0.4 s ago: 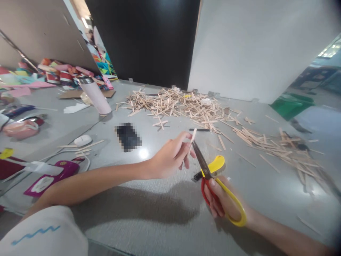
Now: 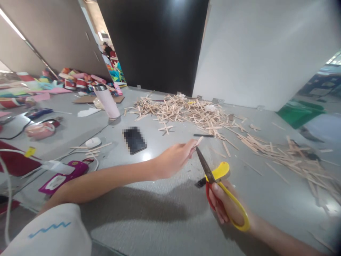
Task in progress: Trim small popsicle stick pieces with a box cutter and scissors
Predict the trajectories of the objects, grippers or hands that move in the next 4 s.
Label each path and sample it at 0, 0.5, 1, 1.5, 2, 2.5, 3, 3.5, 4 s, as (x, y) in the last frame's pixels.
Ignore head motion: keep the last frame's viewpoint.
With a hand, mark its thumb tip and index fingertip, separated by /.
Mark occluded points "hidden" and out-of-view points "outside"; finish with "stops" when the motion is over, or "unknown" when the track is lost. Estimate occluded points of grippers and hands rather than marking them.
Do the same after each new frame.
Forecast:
red and yellow scissors: (212, 181) (213, 179) (213, 179) (217, 167) (216, 169) (220, 171) (218, 170) (217, 170) (217, 173)
small popsicle stick piece: (198, 143) (198, 141) (197, 142) (189, 141) (202, 137) (190, 125) (191, 129) (189, 135) (191, 138)
left hand: (193, 150)/(195, 153) (196, 149)/(196, 155) (192, 150)/(193, 156) (173, 147)/(186, 141) (187, 143)/(198, 137) (187, 133)/(188, 130) (190, 135)/(190, 137) (190, 144)/(187, 142) (193, 147)/(191, 143)
right hand: (209, 182)/(214, 206) (211, 180)/(217, 207) (208, 180)/(226, 217) (213, 164)/(214, 186) (210, 168)/(214, 187) (213, 170)/(215, 189) (212, 170)/(215, 189) (211, 170)/(213, 187) (215, 177)/(213, 193)

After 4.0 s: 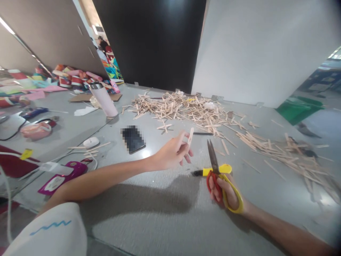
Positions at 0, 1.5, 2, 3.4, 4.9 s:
red and yellow scissors: (216, 172) (213, 180) (216, 179) (213, 175) (218, 159)
small popsicle stick piece: (190, 137) (193, 142) (194, 143) (192, 143) (190, 140)
left hand: (192, 146)/(190, 143) (195, 158)/(196, 150) (191, 160)/(196, 152) (187, 158)/(191, 152) (186, 139)/(175, 148)
right hand: (214, 176)/(212, 191) (207, 185)/(220, 213) (207, 182)/(229, 217) (207, 180)/(224, 207) (211, 165)/(229, 172)

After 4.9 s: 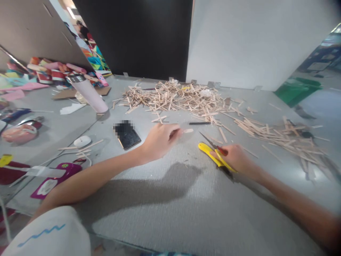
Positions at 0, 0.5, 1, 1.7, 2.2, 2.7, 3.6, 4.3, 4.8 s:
red and yellow scissors: (215, 148) (221, 145) (225, 140) (236, 135) (240, 137) stops
yellow box cutter: (212, 155) (212, 155) (212, 155) (212, 155) (220, 152) (206, 146) (227, 153) stops
small popsicle stick piece: (185, 132) (188, 131) (188, 131) (179, 135) (178, 141) (178, 131) (208, 139) (194, 175) (183, 123)
left hand: (182, 130)/(171, 140) (182, 136)/(177, 140) (184, 137)/(178, 141) (187, 139)/(179, 140) (183, 140)/(180, 141) (180, 135)/(174, 139) (200, 140)/(202, 142) (177, 171)/(181, 174) (185, 126)/(185, 121)
right hand: (209, 155)/(227, 160) (213, 147)/(226, 159) (218, 143)/(229, 153) (238, 139)/(240, 144) (213, 147)/(224, 155) (214, 145)/(218, 154) (218, 154)/(215, 157) stops

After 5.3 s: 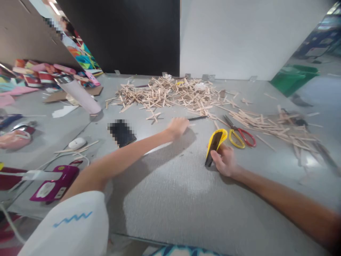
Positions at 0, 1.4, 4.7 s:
yellow box cutter: (215, 145) (211, 146) (225, 169)
left hand: (187, 130)/(185, 130) (172, 132)/(172, 135) (183, 124)/(187, 124)
right hand: (210, 149)/(211, 154) (208, 151)/(210, 155) (204, 161)/(202, 158)

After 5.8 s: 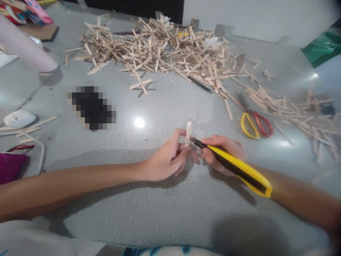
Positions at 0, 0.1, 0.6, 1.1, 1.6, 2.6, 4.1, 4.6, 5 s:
yellow box cutter: (234, 166) (235, 166) (234, 165) (237, 163) (235, 166) (234, 165) (234, 166) (223, 167) (233, 139)
left hand: (194, 147)/(192, 144) (194, 148)/(195, 143) (195, 148)/(194, 143) (192, 153)/(196, 143) (191, 148)/(195, 141) (192, 147)/(195, 141) (192, 153)/(195, 142) (190, 142)/(193, 133) (193, 142)/(196, 136)
right hand: (203, 149)/(201, 147) (202, 149)/(201, 148) (202, 149)/(200, 147) (201, 147)/(200, 147) (201, 149)/(200, 150) (201, 149)/(198, 147) (198, 145)/(197, 148) (194, 151)/(191, 148) (203, 133)/(201, 139)

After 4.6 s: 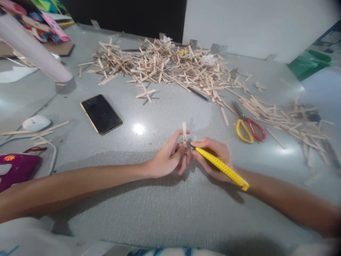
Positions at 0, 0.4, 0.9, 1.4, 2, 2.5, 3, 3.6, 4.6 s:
yellow box cutter: (220, 166) (228, 142) (230, 136) (236, 152) (229, 154) (225, 154) (228, 154) (221, 161) (219, 162)
small popsicle stick piece: (184, 134) (189, 134) (188, 134) (201, 149) (197, 147) (196, 147) (195, 143) (191, 142) (185, 140)
left hand: (191, 145)/(193, 137) (193, 145)/(196, 140) (193, 144)/(192, 143) (195, 152)/(193, 157) (189, 149)/(191, 151) (182, 152)/(185, 155) (184, 140)/(182, 146) (190, 141)/(189, 144) (187, 134)/(179, 136)
right hand: (194, 152)/(192, 150) (202, 136)/(200, 142) (208, 131)/(205, 138) (212, 133)/(201, 134) (201, 133)/(197, 135) (201, 137)/(195, 138) (205, 132)/(201, 132) (199, 142)/(197, 138) (195, 144)/(193, 141)

